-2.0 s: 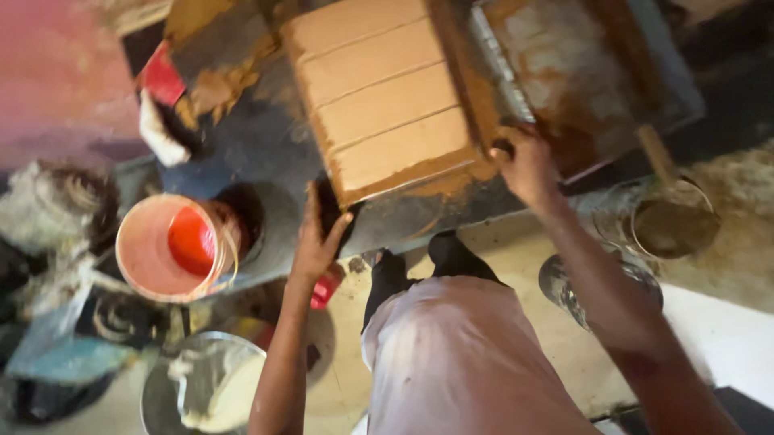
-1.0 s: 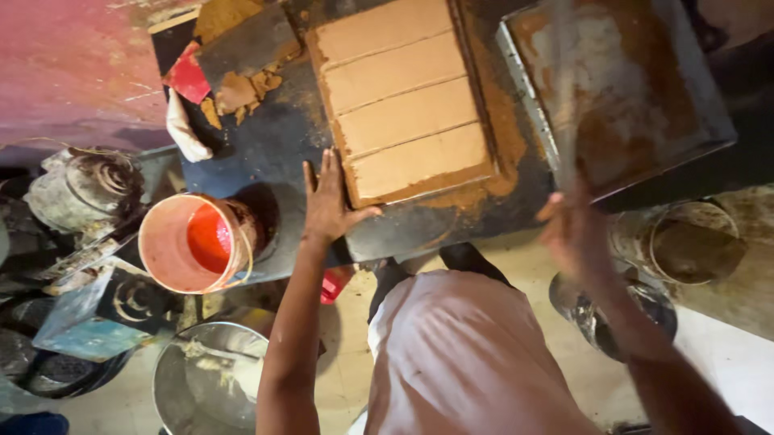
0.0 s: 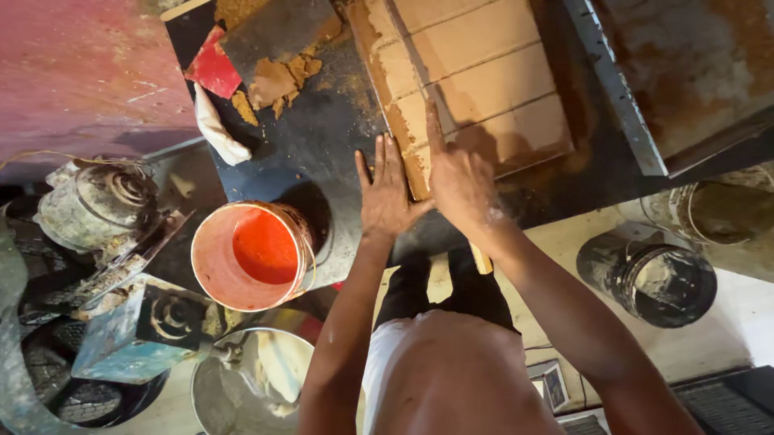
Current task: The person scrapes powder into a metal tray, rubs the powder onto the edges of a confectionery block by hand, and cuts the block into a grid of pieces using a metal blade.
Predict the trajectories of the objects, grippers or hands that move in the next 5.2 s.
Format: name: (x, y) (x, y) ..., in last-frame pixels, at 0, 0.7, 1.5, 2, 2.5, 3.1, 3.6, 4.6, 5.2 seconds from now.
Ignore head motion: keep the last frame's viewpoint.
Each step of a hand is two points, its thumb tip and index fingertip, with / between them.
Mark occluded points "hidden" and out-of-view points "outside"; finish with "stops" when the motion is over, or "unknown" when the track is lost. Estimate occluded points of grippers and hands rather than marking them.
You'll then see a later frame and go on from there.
long knife with wooden handle: (429, 106) (422, 110) (425, 122) (440, 162) (455, 210) (460, 223) (465, 226) (518, 203) (469, 101)
left hand: (440, 200)/(389, 140) (437, 200)/(389, 138) (438, 200)/(391, 140) (444, 196)/(393, 139) (448, 196)/(393, 139) (452, 200)/(392, 139) (452, 194)/(392, 137) (460, 193)/(384, 145) (459, 197)/(383, 146)
right hand: (444, 165)/(441, 101) (437, 166)/(436, 124) (441, 176)/(440, 117) (454, 208)/(453, 179) (467, 251)/(466, 196) (466, 253)/(465, 209) (470, 256)/(466, 214) (519, 265)/(536, 227) (473, 165)/(480, 101)

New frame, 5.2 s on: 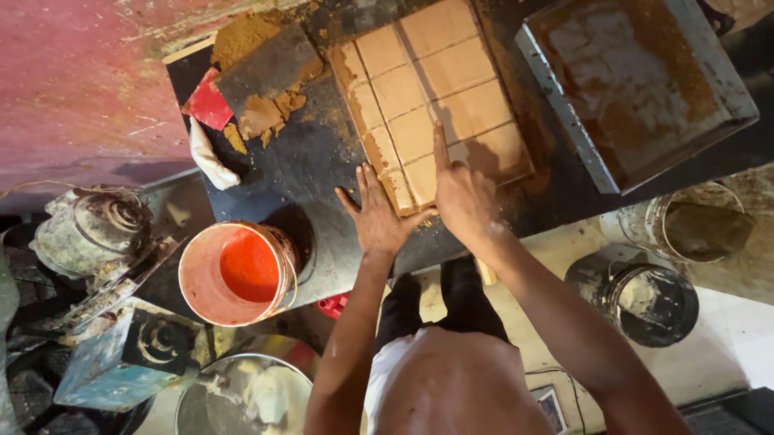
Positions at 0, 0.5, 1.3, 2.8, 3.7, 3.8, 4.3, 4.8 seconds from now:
long knife with wooden handle: (435, 127) (436, 117) (437, 123) (468, 211) (537, 313) (540, 275) (487, 106) (481, 99)
left hand: (437, 214)/(366, 168) (437, 213)/(366, 168) (439, 211)/(368, 168) (440, 205)/(369, 164) (434, 222)/(360, 182) (436, 241)/(382, 207) (418, 208)/(476, 199) (412, 196)/(468, 200)
right hand: (446, 184)/(448, 126) (448, 173)/(447, 121) (451, 172)/(445, 120) (477, 255)/(472, 209) (551, 365)/(554, 325) (548, 327)/(561, 291) (498, 157)/(497, 95) (493, 148)/(493, 100)

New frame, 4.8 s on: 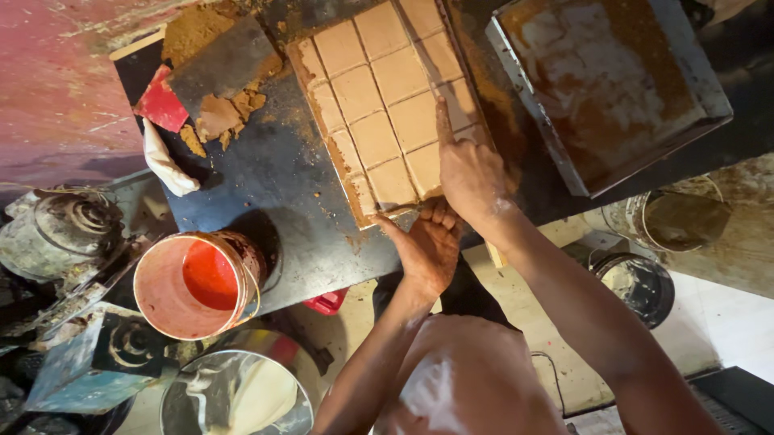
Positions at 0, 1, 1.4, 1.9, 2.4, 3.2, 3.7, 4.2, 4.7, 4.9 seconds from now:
long knife with wooden handle: (440, 106) (443, 143) (462, 181) (470, 223) (483, 259) (376, 152) (366, 134) (375, 143) (389, 173) (394, 186)
left hand: (371, 212)/(429, 215) (377, 217)/(435, 189) (377, 210)/(433, 181) (373, 206)/(426, 194) (377, 202)/(435, 182) (333, 244)/(395, 230) (333, 234)/(393, 207) (331, 229)/(382, 197) (332, 228)/(377, 189) (329, 227)/(377, 188)
right hand: (455, 158)/(453, 108) (459, 187)/(451, 134) (482, 236)/(470, 181) (487, 268)/(480, 220) (503, 313)/(495, 272) (396, 206)/(387, 150) (381, 183)/(380, 154) (384, 185)/(381, 147) (401, 219)/(396, 169) (409, 237)/(405, 191)

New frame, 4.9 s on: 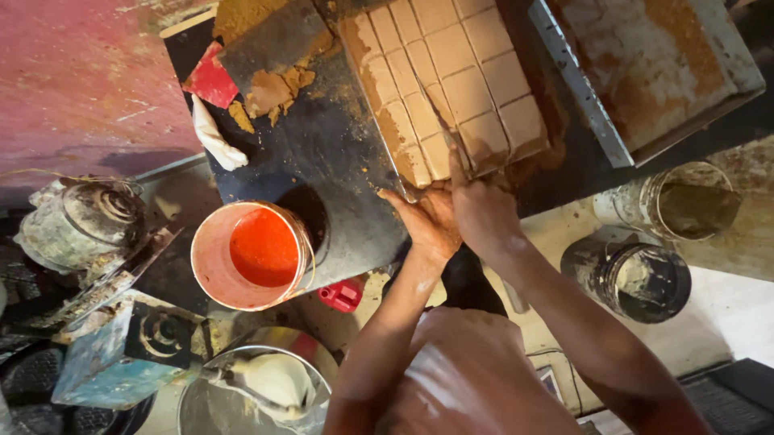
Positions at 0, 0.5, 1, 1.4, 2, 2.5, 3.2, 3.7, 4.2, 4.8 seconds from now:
long knife with wooden handle: (453, 147) (466, 201) (466, 214) (469, 230) (554, 299) (541, 178) (473, 73) (477, 75) (477, 82) (485, 113)
left hand: (381, 192)/(430, 154) (380, 187)/(439, 176) (390, 191)/(437, 210) (387, 185)/(435, 173) (398, 189)/(448, 196) (396, 196)/(445, 170) (417, 176)/(471, 165) (420, 177)/(472, 162) (417, 177)/(470, 173) (415, 169)/(467, 134)
right hand: (465, 198)/(464, 151) (487, 260)/(478, 204) (477, 250)/(474, 208) (478, 257)/(474, 218) (558, 336)/(560, 309) (546, 230)/(560, 190) (481, 130)/(481, 83) (481, 128)/(483, 61) (483, 130)/(480, 109) (495, 156)/(492, 103)

